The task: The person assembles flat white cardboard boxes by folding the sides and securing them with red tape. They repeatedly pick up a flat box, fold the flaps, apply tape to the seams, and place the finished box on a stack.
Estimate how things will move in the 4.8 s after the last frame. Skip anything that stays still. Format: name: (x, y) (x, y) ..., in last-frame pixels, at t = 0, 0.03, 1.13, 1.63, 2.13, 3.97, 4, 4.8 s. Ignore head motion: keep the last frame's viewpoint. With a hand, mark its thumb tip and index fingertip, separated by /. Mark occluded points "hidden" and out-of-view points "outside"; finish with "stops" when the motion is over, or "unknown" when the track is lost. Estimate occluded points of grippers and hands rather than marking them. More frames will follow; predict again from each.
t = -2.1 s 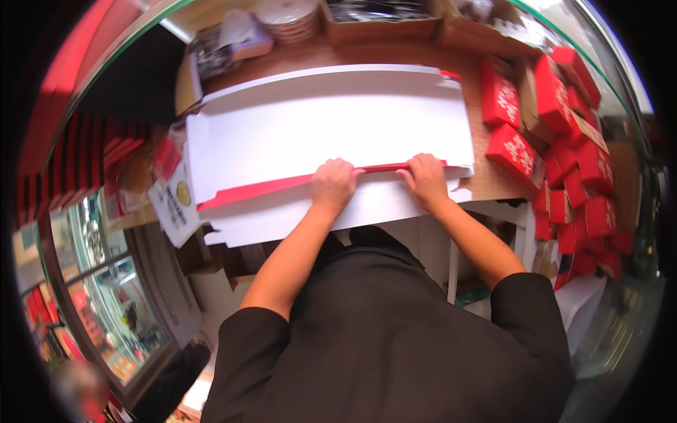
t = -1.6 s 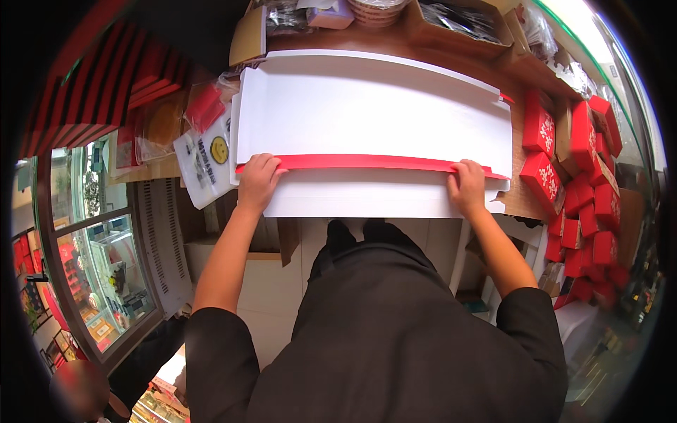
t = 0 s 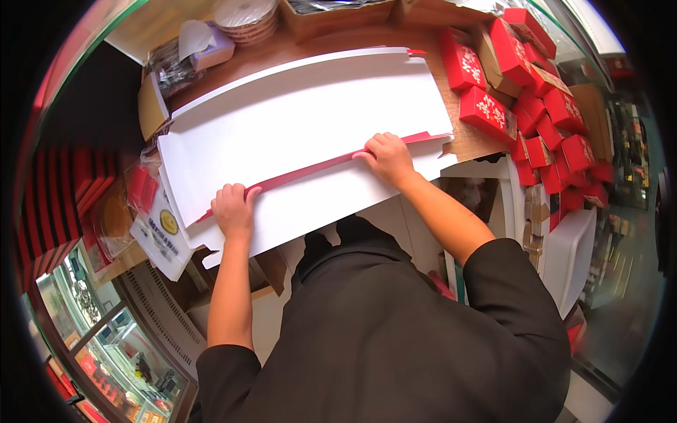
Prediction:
long white cardboard box with red sides: (301, 122) (303, 119) (301, 122) (305, 121) (307, 118) (303, 88) (294, 90) (282, 148)
left hand: (259, 188)/(242, 193) (259, 188)/(242, 193) (262, 182)/(228, 161) (260, 180)/(228, 159) (253, 189)/(225, 167) (220, 147)/(216, 125) (233, 151)/(230, 129) (344, 235)/(340, 221)
right hand: (360, 155)/(374, 151) (363, 154)/(376, 150) (384, 136)/(399, 110) (292, 163)/(298, 126) (391, 126)/(404, 99) (471, 135)/(466, 134) (454, 143)/(450, 143) (382, 213)/(375, 204)

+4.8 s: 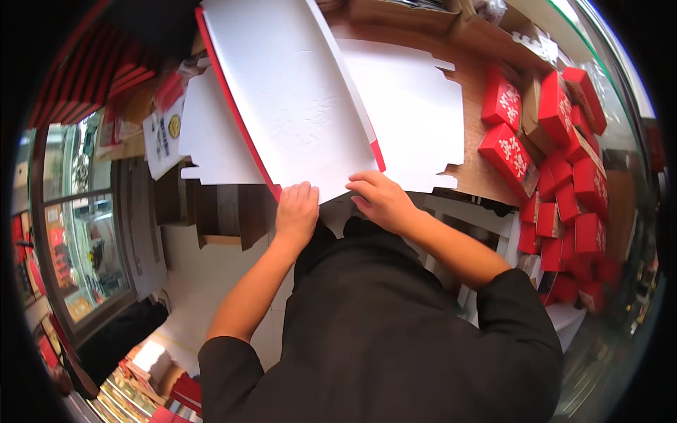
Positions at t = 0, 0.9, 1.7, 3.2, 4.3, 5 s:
long white cardboard box with red sides: (291, 100) (283, 77) (281, 76) (282, 67) (268, 69) (268, 72)
left hand: (315, 208)/(315, 191) (289, 160)/(292, 154) (283, 176)/(284, 172) (294, 150)/(291, 161) (270, 181)/(263, 170) (283, 177)/(292, 169)
right hand: (355, 198)/(352, 186) (341, 134)/(340, 133) (338, 157)/(337, 153) (325, 139)/(333, 144) (350, 159)/(339, 150) (353, 166)/(352, 164)

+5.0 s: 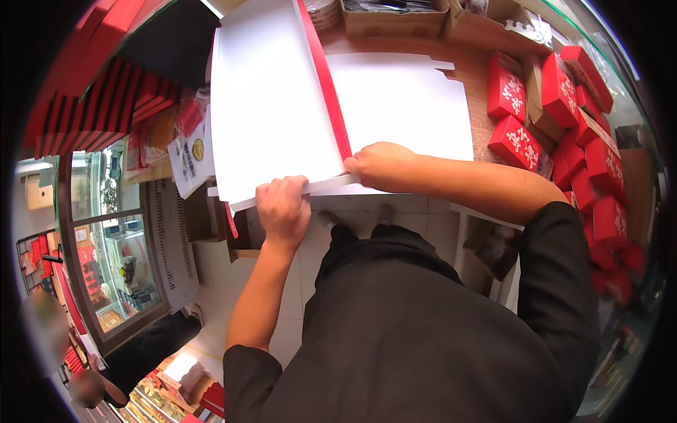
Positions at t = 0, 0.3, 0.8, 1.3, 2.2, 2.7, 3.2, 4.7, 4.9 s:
long white cardboard box with red sides: (275, 95) (288, 97) (287, 99) (280, 99) (292, 101) (291, 105) (295, 109) (292, 91) (297, 87)
left hand: (299, 190)/(305, 182) (337, 216)/(341, 207) (274, 210)/(273, 196) (269, 205)/(273, 200) (285, 200)/(288, 191) (289, 195)/(289, 196) (293, 194)/(293, 193) (310, 185)/(311, 186) (331, 183)/(328, 183)
right hand: (365, 174)/(364, 173) (379, 152)/(377, 155) (405, 155)/(394, 151) (396, 159)/(386, 152) (377, 157)/(375, 158) (369, 162)/(367, 165) (369, 163)/(366, 166) (355, 171)/(353, 171) (349, 177)/(345, 175)

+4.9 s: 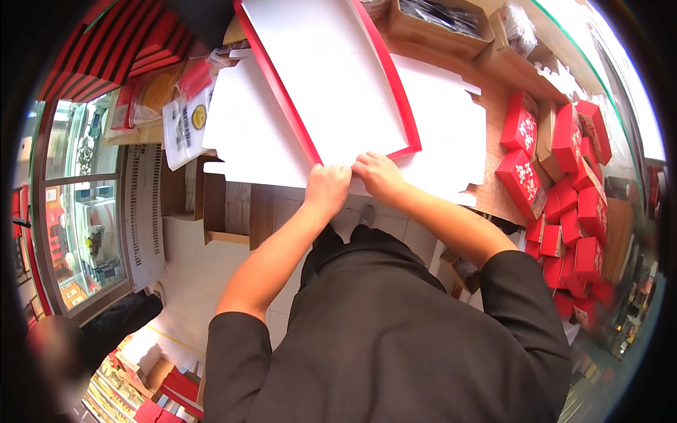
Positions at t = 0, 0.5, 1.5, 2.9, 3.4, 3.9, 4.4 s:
long white cardboard box with red sides: (328, 72) (331, 79) (329, 78) (292, 75) (298, 79) (375, 113) (393, 143)
left hand: (342, 179)/(338, 178) (333, 186)/(336, 166) (323, 184)/(319, 183) (306, 171)/(311, 166) (309, 206)/(315, 202) (113, 207)/(108, 188) (100, 238)/(93, 217)
right hand: (362, 176)/(358, 173) (355, 180)/(352, 176) (362, 175)/(358, 173) (340, 172)/(345, 152) (351, 54)/(349, 61) (347, 175)/(342, 166) (466, 179)/(478, 171)

